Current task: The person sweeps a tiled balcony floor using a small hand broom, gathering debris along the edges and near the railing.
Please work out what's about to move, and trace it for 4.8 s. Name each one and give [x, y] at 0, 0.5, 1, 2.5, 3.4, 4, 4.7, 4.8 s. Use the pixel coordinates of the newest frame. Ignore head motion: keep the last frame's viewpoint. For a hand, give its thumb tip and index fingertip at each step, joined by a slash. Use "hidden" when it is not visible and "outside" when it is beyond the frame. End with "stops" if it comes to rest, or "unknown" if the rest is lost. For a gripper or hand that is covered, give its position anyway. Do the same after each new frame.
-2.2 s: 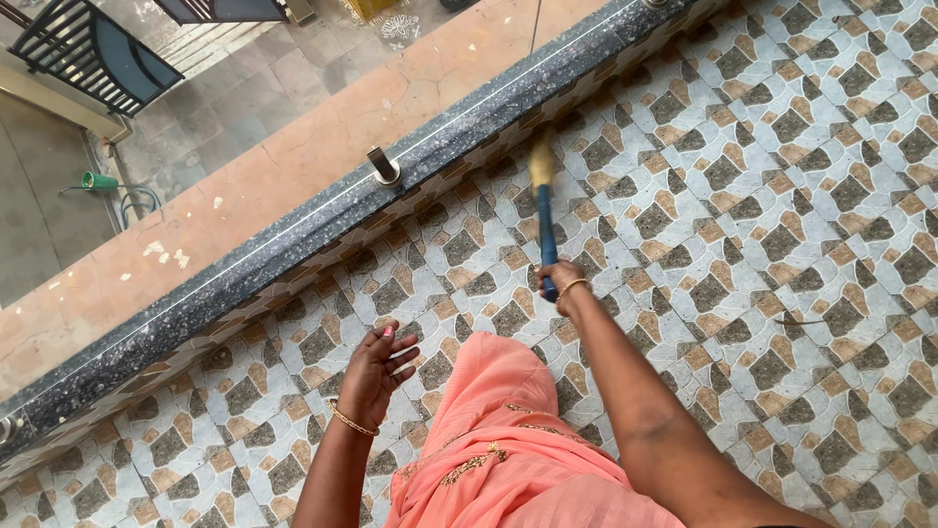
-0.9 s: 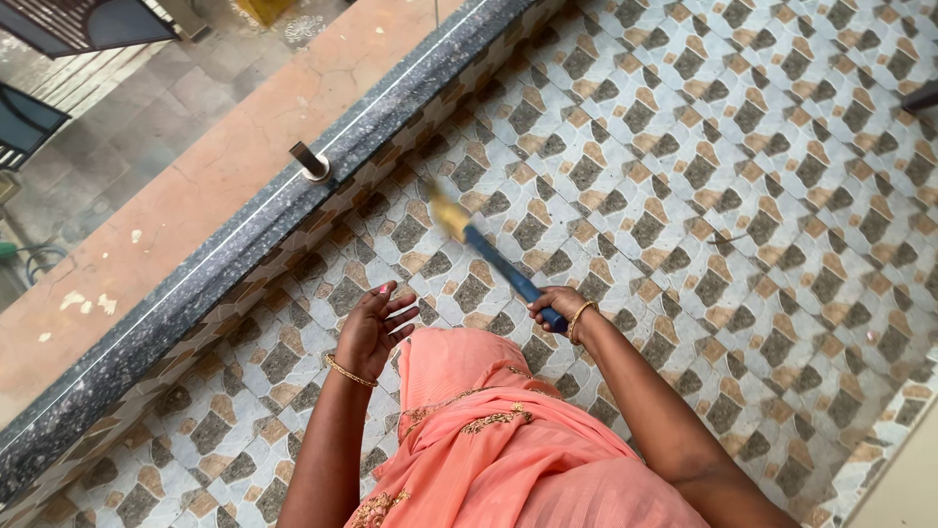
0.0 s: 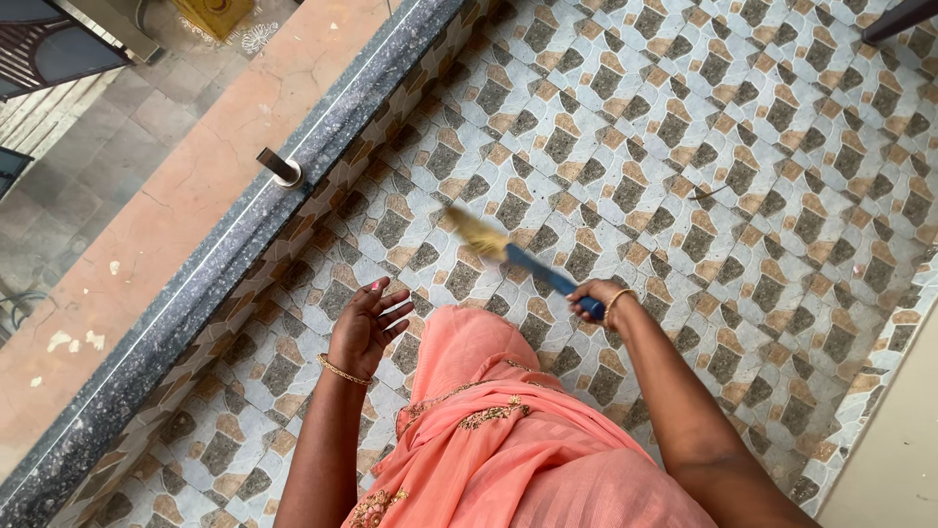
grass hand broom with blue handle: [520, 260] [529, 260] [579, 234] [546, 216] [460, 195] [474, 152] [467, 74] [453, 82]
left hand: [375, 288]/[387, 279] [390, 285]/[403, 278] [396, 287]/[407, 279] [371, 298]/[382, 287] [354, 265]/[361, 261] [372, 210]/[381, 211] [300, 138]/[313, 139] [310, 137]/[321, 141]
right hand: [573, 297]/[571, 299] [585, 307]/[581, 296] [606, 304]/[606, 288] [562, 299]/[564, 288] [489, 248]/[492, 245] [496, 220]/[500, 217] [494, 148]/[499, 136] [514, 139]/[519, 125]

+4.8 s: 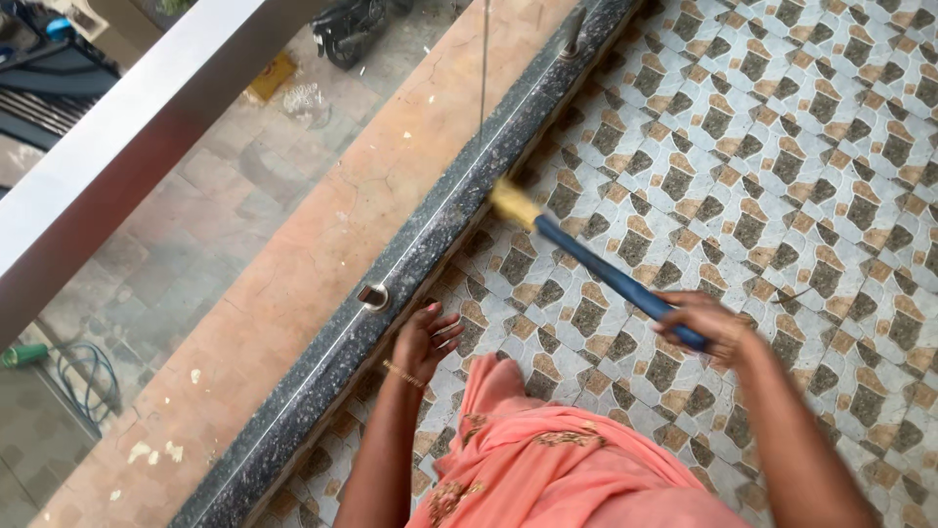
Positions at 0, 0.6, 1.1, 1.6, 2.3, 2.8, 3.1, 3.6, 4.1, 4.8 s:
grass hand broom with blue handle: [579, 254] [530, 317] [520, 282] [540, 221] [613, 144] [584, 172] [522, 272] [669, 144] [512, 296] outside
left hand: [433, 306]/[440, 305] [429, 303]/[439, 300] [443, 288]/[447, 291] [468, 241]/[469, 246] [468, 244]/[473, 244] [481, 249]/[484, 246] [481, 252]/[482, 257] [500, 312]/[500, 314] [538, 390]/[523, 384] outside
right hand: [654, 325]/[649, 298] [692, 349]/[650, 313] [649, 309]/[615, 279] [655, 252]/[641, 232] [639, 207]/[638, 207] [623, 230]/[621, 226] [617, 281]/[607, 279] [620, 229]/[615, 227] [528, 374]/[529, 387] outside/[464, 526]

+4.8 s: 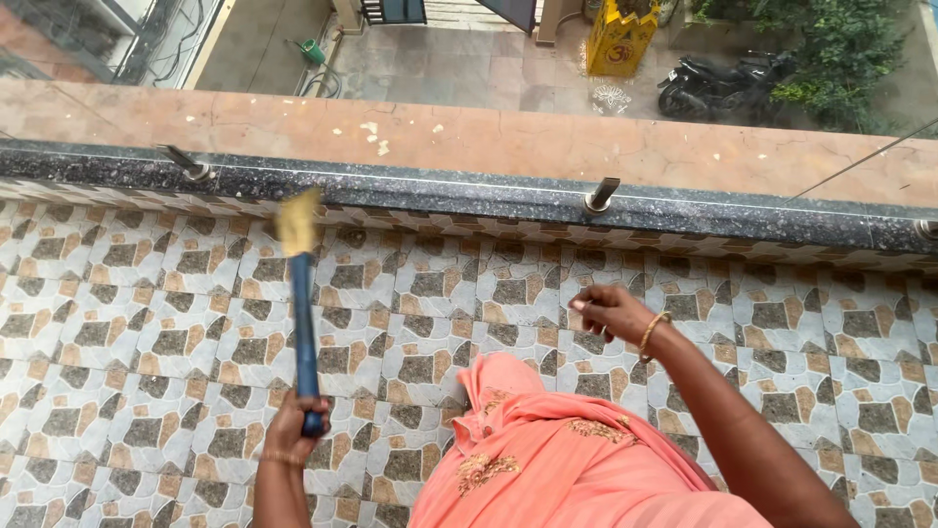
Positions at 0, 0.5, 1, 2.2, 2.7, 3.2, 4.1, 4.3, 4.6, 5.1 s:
grass hand broom with blue handle: [302, 293] [423, 243] [559, 279] [768, 327] [636, 340] [791, 368] [702, 335] [720, 366] [826, 379] [826, 411]
left hand: [323, 401]/[315, 387] [458, 329]/[444, 322] [507, 366]/[503, 339] [577, 285]/[583, 296] [655, 295]/[658, 304] [669, 305]/[667, 315] [718, 320]/[711, 331] [750, 299]/[734, 313] [775, 304]/[766, 326] [785, 309]/[780, 328]
right hand: [574, 305]/[573, 312] [669, 339]/[665, 345] [638, 329]/[637, 334] [726, 349]/[724, 351] [656, 373]/[650, 376] [724, 399]/[732, 397] [703, 387]/[695, 388] [725, 396]/[723, 402] [747, 401]/[754, 402] [789, 425]/[782, 428]

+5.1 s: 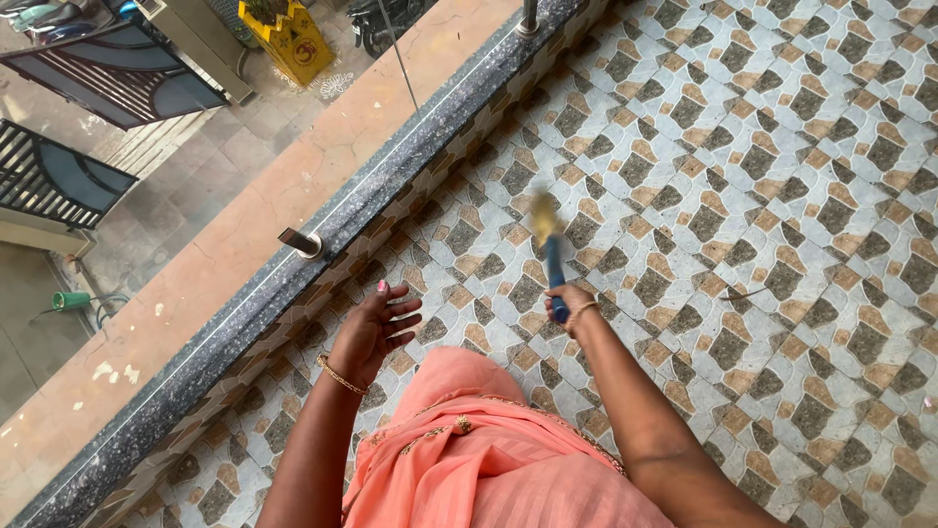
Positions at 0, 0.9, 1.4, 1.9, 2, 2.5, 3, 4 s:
grass hand broom with blue handle: [553, 254] [501, 201] [497, 193] [491, 163] [502, 151] [516, 148] [538, 154] [581, 211]
left hand: [382, 285]/[407, 290] [391, 179]/[412, 194] [393, 152]/[411, 159] [371, 129]/[389, 142] [373, 125]/[391, 137] [389, 118]/[405, 130] [415, 101]/[432, 120] [424, 74]/[448, 99]
right hand: [542, 290]/[546, 292] [513, 260]/[516, 253] [508, 259]/[512, 249] [504, 205]/[505, 209] [494, 202]/[496, 205] [504, 192]/[506, 197] [530, 208]/[533, 208] [581, 255]/[583, 262]

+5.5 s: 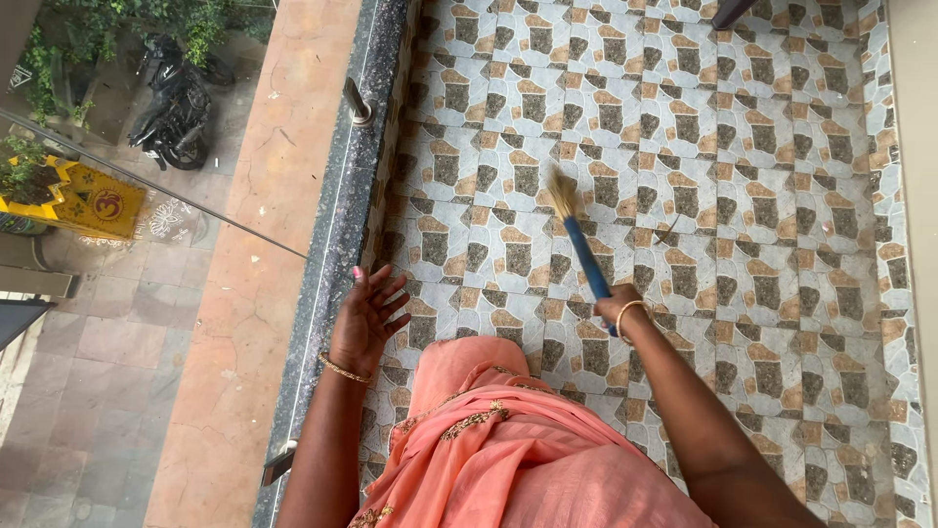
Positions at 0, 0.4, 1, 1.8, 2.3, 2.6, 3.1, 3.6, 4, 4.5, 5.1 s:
grass hand broom with blue handle: [577, 243] [543, 260] [458, 247] [462, 207] [513, 213] [537, 211] [596, 173] [643, 248] [729, 132] outside outside
left hand: [357, 270]/[391, 269] [353, 279]/[385, 275] [318, 292]/[354, 285] [353, 241]/[370, 236] [397, 256]/[416, 260] [395, 238]/[415, 251] [418, 223]/[433, 242] [503, 217]/[509, 240] [622, 203]/[604, 219] [729, 186]/[831, 219] [708, 306]/[755, 308]
right hand: [594, 312]/[599, 308] [562, 311]/[568, 311] [483, 289]/[487, 287] [505, 253]/[503, 250] [548, 267]/[546, 255] [552, 267]/[554, 265] [579, 250]/[592, 239] [617, 297]/[621, 299] [704, 183]/[700, 188] [907, 5]/[883, 12] outside

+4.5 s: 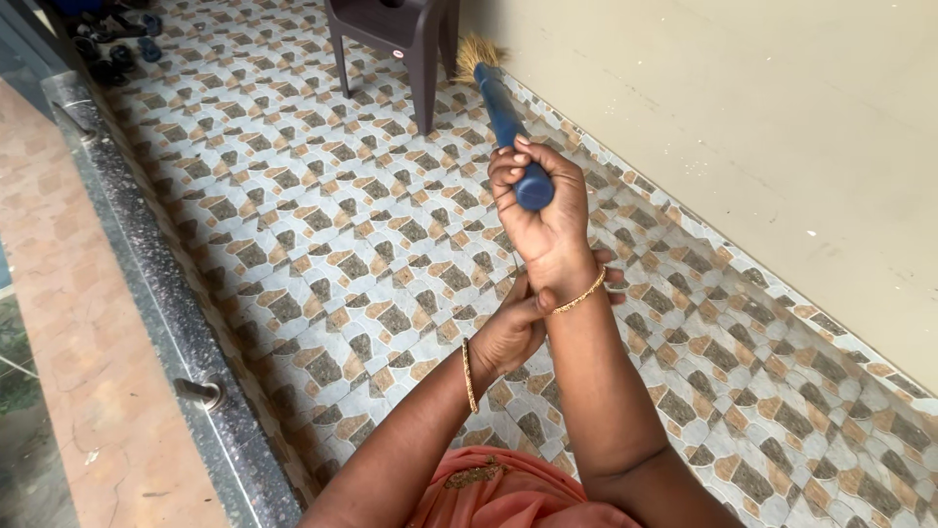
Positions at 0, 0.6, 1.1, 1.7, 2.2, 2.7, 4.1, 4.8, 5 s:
grass hand broom with blue handle: [498, 110] [526, 113] [529, 72] [401, 99] [346, 124] [322, 87] [588, 459] [582, 379] [558, 405]
left hand: [544, 298]/[600, 255] [596, 348]/[616, 315] [591, 357]/[574, 339] [472, 149]/[469, 154] [430, 145]/[430, 147] [421, 119]/[420, 122] [379, 328]/[402, 338] [340, 345]/[366, 349] [348, 343]/[373, 348]
right hand: [527, 141]/[519, 143] [568, 128]/[554, 127] [477, 181]/[504, 143] [509, 189]/[510, 160] [464, 221]/[392, 225] [414, 310]/[366, 280] [576, 445]/[574, 447] [573, 405]/[576, 411] [537, 419]/[543, 421]

